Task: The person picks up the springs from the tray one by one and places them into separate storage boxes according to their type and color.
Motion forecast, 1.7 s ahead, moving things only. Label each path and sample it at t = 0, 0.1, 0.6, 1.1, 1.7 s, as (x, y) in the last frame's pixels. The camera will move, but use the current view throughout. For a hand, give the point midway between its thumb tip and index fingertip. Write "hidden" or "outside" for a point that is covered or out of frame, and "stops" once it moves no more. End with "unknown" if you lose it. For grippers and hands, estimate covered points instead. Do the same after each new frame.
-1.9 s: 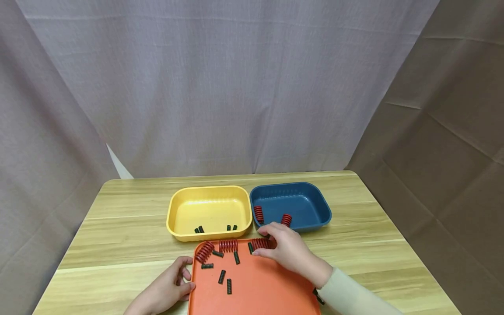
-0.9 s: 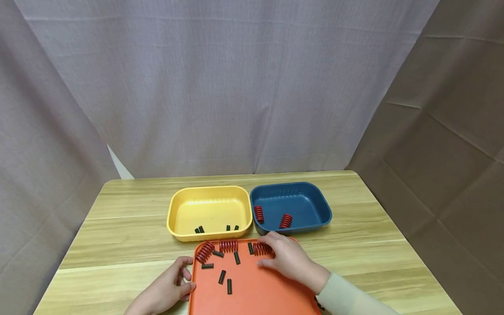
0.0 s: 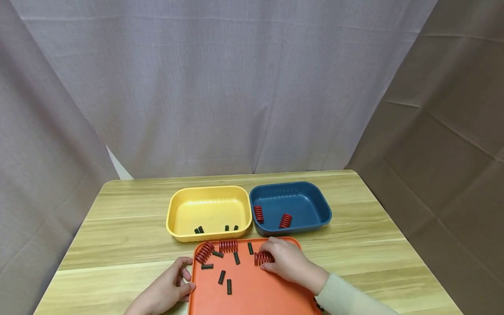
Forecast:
large red spring: (264, 258) (264, 258) (271, 239) (287, 216) hidden
right hand: (269, 260) (269, 259) (274, 241) (289, 217) unknown

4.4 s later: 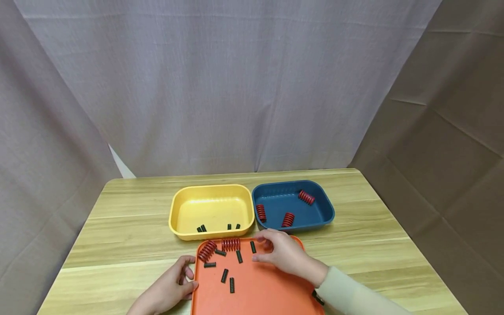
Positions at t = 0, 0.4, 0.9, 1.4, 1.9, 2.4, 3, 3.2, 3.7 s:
small black spring: (253, 247) (253, 247) (254, 248) (256, 254) (257, 256) (254, 251) (246, 228) (245, 225) (233, 214)
right hand: (261, 247) (257, 249) (256, 250) (259, 252) (261, 256) (259, 253) (250, 229) (248, 226) (238, 214)

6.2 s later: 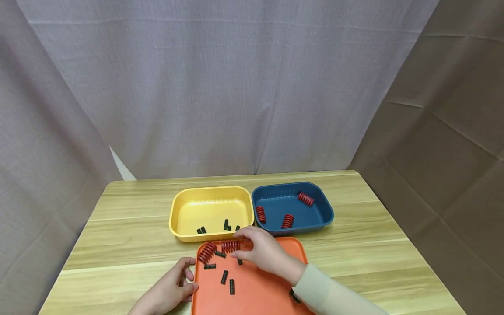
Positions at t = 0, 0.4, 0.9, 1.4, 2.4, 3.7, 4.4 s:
large red spring: (231, 247) (231, 247) (231, 250) (231, 249) (264, 221) (301, 205) (300, 205)
right hand: (241, 244) (241, 248) (239, 250) (241, 249) (272, 223) (309, 205) (308, 205)

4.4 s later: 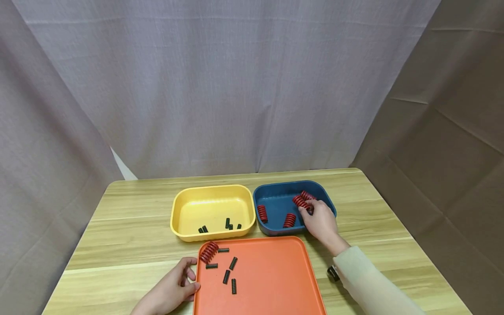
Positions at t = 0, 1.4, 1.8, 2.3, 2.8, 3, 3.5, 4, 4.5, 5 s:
large red spring: (302, 204) (298, 213) stops
small black spring: (233, 263) (233, 263) (233, 263) (233, 263) (234, 266) (235, 266) (237, 263) (236, 251) (234, 233) (227, 218)
right hand: (310, 204) (267, 229) (253, 250) (241, 261) (243, 264) (245, 265) (247, 261) (246, 250) (243, 234) (236, 219)

